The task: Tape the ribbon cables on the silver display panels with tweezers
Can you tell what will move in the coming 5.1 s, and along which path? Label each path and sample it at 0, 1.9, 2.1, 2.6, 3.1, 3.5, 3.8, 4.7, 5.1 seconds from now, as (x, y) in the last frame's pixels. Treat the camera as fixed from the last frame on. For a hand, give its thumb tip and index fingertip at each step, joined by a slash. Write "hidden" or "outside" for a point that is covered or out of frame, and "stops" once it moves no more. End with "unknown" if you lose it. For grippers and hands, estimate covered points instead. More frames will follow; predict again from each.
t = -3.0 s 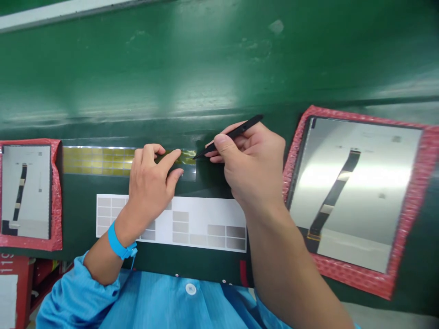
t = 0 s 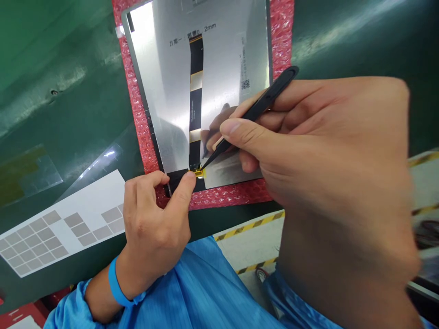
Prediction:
black tweezers: (250, 116) hidden (78, 183) (90, 198) (90, 198) (166, 179) (253, 130) (241, 127) (232, 134)
small yellow tape piece: (198, 174) (191, 186) (191, 186) (191, 186) (191, 186) (191, 186) (191, 186) hidden hidden
gray tape patch: hidden hidden hidden (96, 224) (93, 223) (132, 216) (207, 178) (195, 175) (191, 177)
left hand: (171, 189)/(189, 175) (36, 214)/(39, 197) (67, 221)/(65, 207) (103, 231)/(88, 217) (102, 231)/(86, 216) (90, 231)/(77, 218) (171, 198)/(175, 183) (173, 192)/(177, 175) (166, 194)/(178, 174)

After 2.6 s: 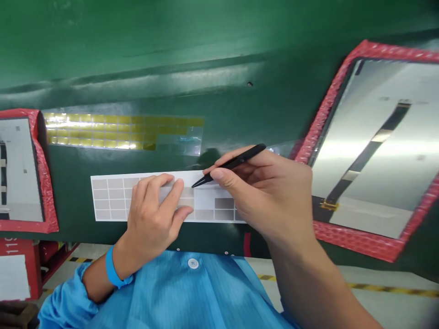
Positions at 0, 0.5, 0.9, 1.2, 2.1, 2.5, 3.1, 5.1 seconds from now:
black tweezers: (230, 165) (223, 166) outside outside outside (427, 173) outside hidden
silver display panel on pink bubble wrap: (374, 151) (374, 151) (374, 151) (374, 151) (374, 151) (374, 151) (374, 151) (121, 155)
gray tape patch: (186, 193) (187, 191) (387, 212) outside (389, 191) (329, 193) hidden hidden
left hand: (188, 203)/(183, 183) (185, 202)/(183, 181) (182, 197)/(188, 179) (311, 204)/(324, 191) (298, 199)/(322, 185) (281, 198)/(311, 186) (308, 217)/(348, 187) (61, 204)/(75, 181)
right hand: (206, 169)/(215, 168) (201, 170)/(207, 172) (393, 169)/(408, 172) outside (404, 163)/(406, 165) (398, 161)/(394, 166) outside unknown

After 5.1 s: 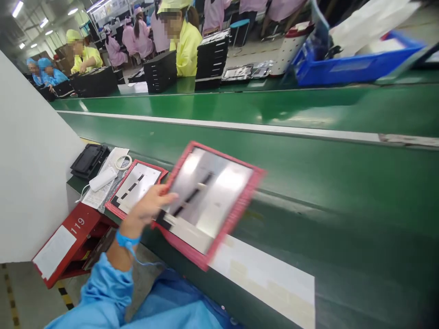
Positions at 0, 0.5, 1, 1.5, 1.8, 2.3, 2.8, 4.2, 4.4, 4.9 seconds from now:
black tweezers: hidden hidden hidden hidden hidden (347, 291) (314, 203) (406, 237) outside outside
silver display panel on pink bubble wrap: (204, 199) hidden hidden hidden (137, 180) stops
small yellow tape piece: hidden hidden hidden hidden hidden hidden hidden (325, 235) outside outside

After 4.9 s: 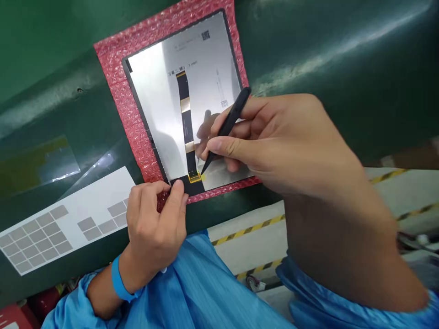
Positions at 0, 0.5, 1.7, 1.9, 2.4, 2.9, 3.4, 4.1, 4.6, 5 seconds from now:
black tweezers: (226, 131) (233, 129) (235, 127) (239, 128) (254, 125) (178, 174) (135, 182) (134, 180) (155, 189) (234, 138)
gray tape patch: hidden hidden hidden hidden hidden hidden (131, 211) (131, 211) (137, 223) (202, 183)
left hand: (176, 194)/(180, 182) (177, 194)/(182, 184) (175, 193)/(192, 178) (177, 192)/(191, 177) (188, 197)/(200, 174) (130, 222)/(114, 200) (138, 220)/(118, 196) (138, 219)/(119, 195) (135, 220)/(116, 196) (182, 197)/(181, 183)
right hand: (192, 146)/(206, 139) (201, 145)/(211, 142) (200, 146)/(214, 143) (206, 144)/(223, 142) (214, 138)/(237, 137) (154, 180)/(164, 174) (122, 193)/(129, 188) (120, 191)/(128, 188) (132, 197)/(149, 189) (208, 145)/(222, 145)

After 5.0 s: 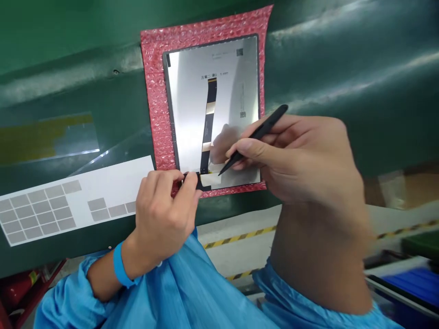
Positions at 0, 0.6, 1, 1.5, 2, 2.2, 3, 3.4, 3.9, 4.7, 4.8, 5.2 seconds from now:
black tweezers: (253, 140) (251, 138) (250, 137) (249, 137) (249, 137) (248, 137) (254, 140) (249, 143) (239, 131) (47, 169) stops
left hand: (192, 189)/(194, 175) (191, 188)/(194, 173) (191, 188)/(194, 173) (190, 189)/(193, 173) (191, 188)/(195, 173) (189, 186)/(198, 175) (196, 190)/(199, 174) (194, 204)/(194, 174) (220, 238)/(214, 209) outside outside outside
right hand: (227, 143)/(240, 145) (218, 140)/(232, 145) (217, 139)/(230, 145) (218, 138)/(232, 145) (217, 138)/(231, 144) (219, 138)/(229, 143) (233, 137)/(248, 144) (239, 138)/(252, 143) (258, 127)/(260, 151) outside outside outside

